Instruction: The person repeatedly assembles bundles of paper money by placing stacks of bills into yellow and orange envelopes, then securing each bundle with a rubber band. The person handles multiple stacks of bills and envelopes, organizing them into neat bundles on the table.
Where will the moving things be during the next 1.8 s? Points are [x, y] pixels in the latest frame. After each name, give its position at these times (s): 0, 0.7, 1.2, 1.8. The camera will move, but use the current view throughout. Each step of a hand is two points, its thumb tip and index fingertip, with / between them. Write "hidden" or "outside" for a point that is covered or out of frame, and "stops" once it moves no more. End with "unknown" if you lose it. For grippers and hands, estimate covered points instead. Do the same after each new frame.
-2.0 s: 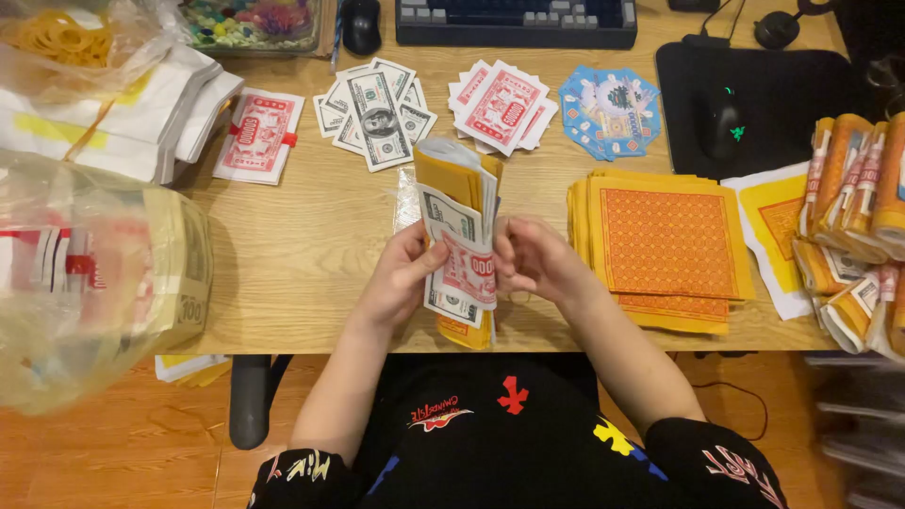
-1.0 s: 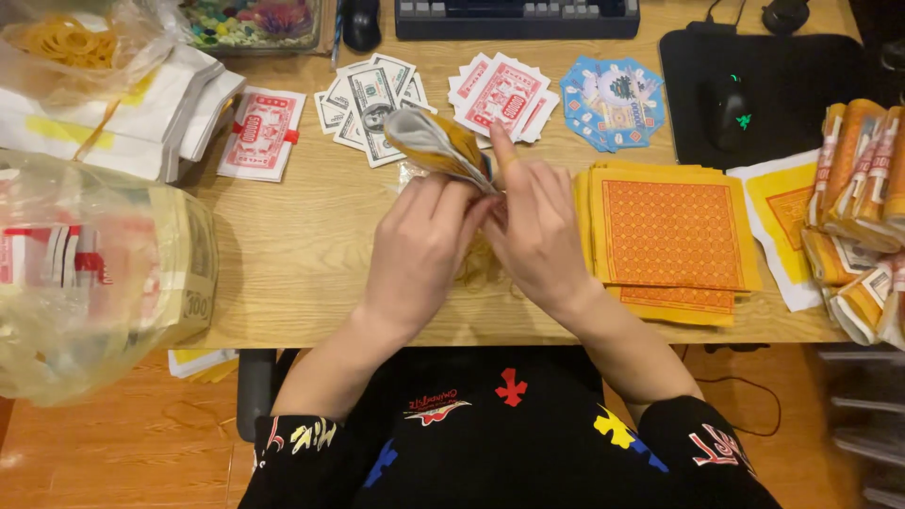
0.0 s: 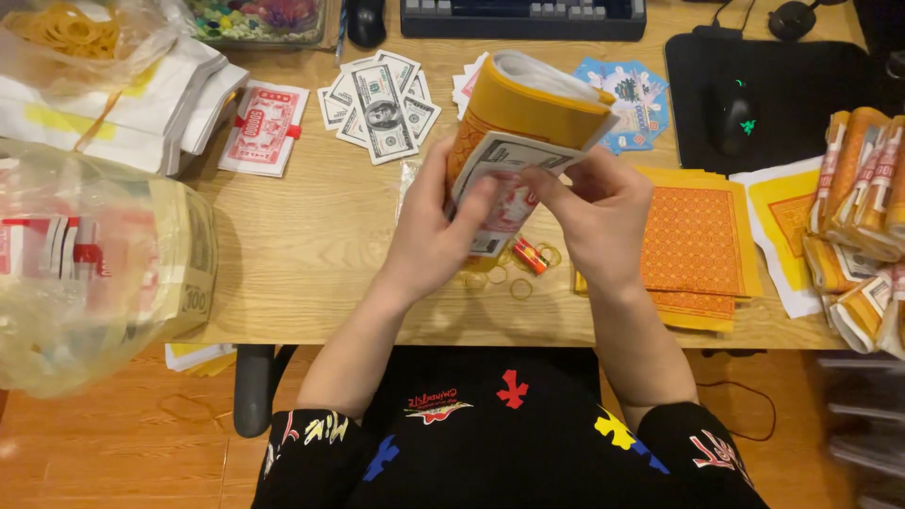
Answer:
folded yellow paper bundle with banknotes: [516, 156] [496, 147] [516, 165] [561, 174]
left hand: [493, 179]/[483, 133] [465, 146]/[469, 119] [490, 163]/[503, 151] [535, 199]/[538, 188]
right hand: [525, 174]/[545, 141] [493, 184]/[497, 168] [524, 165]/[523, 167] [577, 160]/[560, 139]

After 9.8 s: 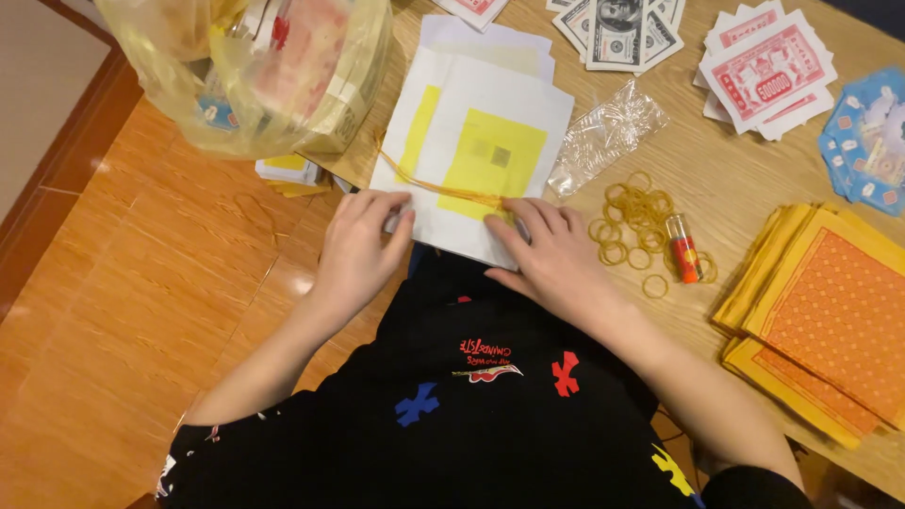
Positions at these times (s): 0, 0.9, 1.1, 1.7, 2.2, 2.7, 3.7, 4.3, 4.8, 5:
banded stack of white papers with yellow squares: [474, 153] [476, 153] [487, 156] [602, 178] [702, 233] [730, 237] [827, 180] stops
thin sheaf of white papers with yellow square: hidden hidden hidden hidden hidden hidden [746, 280] outside outside outside
left hand: [412, 216]/[408, 203] [414, 153]/[406, 131] [432, 165]/[430, 146] [492, 190]/[496, 165] [596, 204]/[599, 162] [567, 282]/[599, 250] [674, 241]/[698, 235] [836, 265]/[881, 169] [815, 250]/[862, 199] [825, 251]/[889, 184]
right hand: [494, 270]/[488, 220] [545, 214]/[551, 169] [546, 214]/[551, 175] [624, 217]/[656, 173] [723, 278]/[802, 249] [657, 325]/[677, 294] [765, 378]/[845, 321] [763, 247]/[833, 209] [763, 265]/outside [744, 253]/[895, 202]

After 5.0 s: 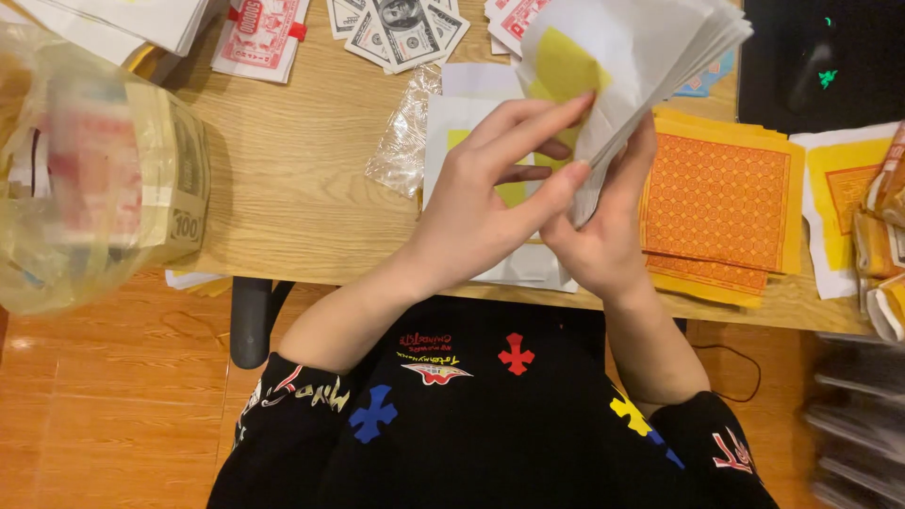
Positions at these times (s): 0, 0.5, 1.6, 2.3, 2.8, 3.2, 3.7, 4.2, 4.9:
thin sheaf of white papers with yellow square: [615, 85] [588, 89] [564, 117] [566, 115] [597, 148] [585, 142] [407, 205] [290, 108] [304, 178]
thin sheaf of white papers with yellow square: hidden hidden hidden hidden [430, 171] [313, 166] [311, 247] stops
left hand: [578, 173]/[589, 99] [587, 165]/[590, 92] [597, 156]/[575, 82] [567, 143]/[569, 98] [362, 132]/[353, 81] [245, 103]/[234, 60] [347, 130]/[354, 133] [151, 119]/[157, 106] [316, 248]/[306, 197]
right hand: [543, 195]/[630, 103] [533, 174]/[629, 84] [578, 174]/[614, 98] [577, 173]/[600, 92] [650, 165]/[687, 101] [649, 131]/[660, 58] [428, 138]/[402, 98] [409, 140]/[359, 123] [367, 209]/[344, 203]

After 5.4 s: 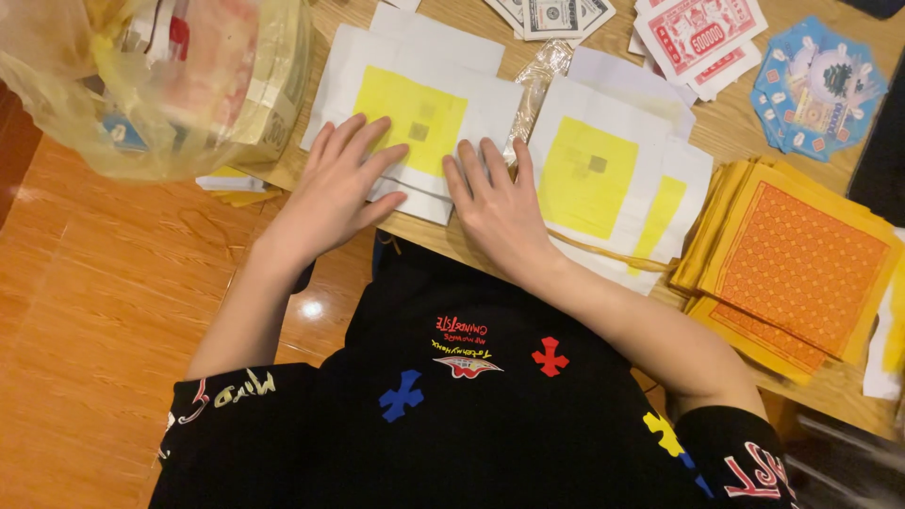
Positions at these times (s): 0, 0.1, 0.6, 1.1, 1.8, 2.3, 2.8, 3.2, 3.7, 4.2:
banded stack of white papers with yellow squares: [608, 177] [608, 177] [608, 177] [608, 177] [642, 196] [669, 196] [792, 220] stops
thin sheaf of white papers with yellow square: [588, 175] [588, 175] [588, 175] [588, 175] [607, 181] [614, 174] [706, 245] [733, 191] [727, 210] [764, 207]
left hand: [400, 199]/[405, 152] [401, 202]/[406, 154] [446, 112]/[450, 72] [552, 249]/[575, 206] [555, 283]/[602, 244] [559, 250]/[608, 204] [594, 264]/[625, 224] [686, 226]/[688, 211] [708, 247]/[731, 171] [739, 250]/[754, 151]
right hand: [468, 186]/[447, 162] [478, 188]/[461, 159] [458, 161]/[465, 114] [708, 178]/[689, 158] [649, 289]/[650, 254] [635, 257]/[630, 242] [783, 237]/[802, 245] [728, 274]/[788, 198] [688, 273]/[751, 189] [697, 263]/[749, 183]

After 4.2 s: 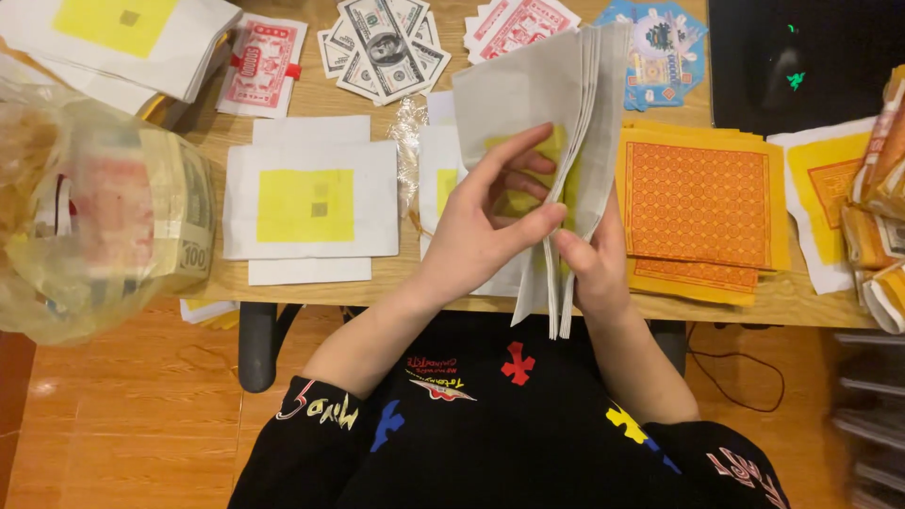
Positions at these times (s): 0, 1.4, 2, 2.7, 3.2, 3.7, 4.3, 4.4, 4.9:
thin sheaf of white papers with yellow square: [566, 170] [552, 174] [551, 174] [538, 172] [535, 167] [561, 171] [621, 173] [598, 162] [304, 178]
thin sheaf of white papers with yellow square: hidden hidden hidden hidden [506, 166] [498, 191] [298, 200] [292, 201] [283, 259]
left hand: [560, 212]/[541, 129] [564, 209]/[531, 129] [558, 203]/[530, 130] [537, 190]/[521, 126] [517, 190]/[509, 125] [469, 194]/[475, 148] [246, 187]/[255, 136] [242, 184]/[255, 139] [176, 161]/[197, 149]
right hand: [551, 234]/[573, 151] [552, 224]/[520, 165] [559, 224]/[532, 156] [544, 227]/[560, 145] [541, 216]/[546, 138] [553, 219]/[562, 146] [669, 195]/[645, 135] [640, 177]/[623, 140] [323, 240]/[271, 200]

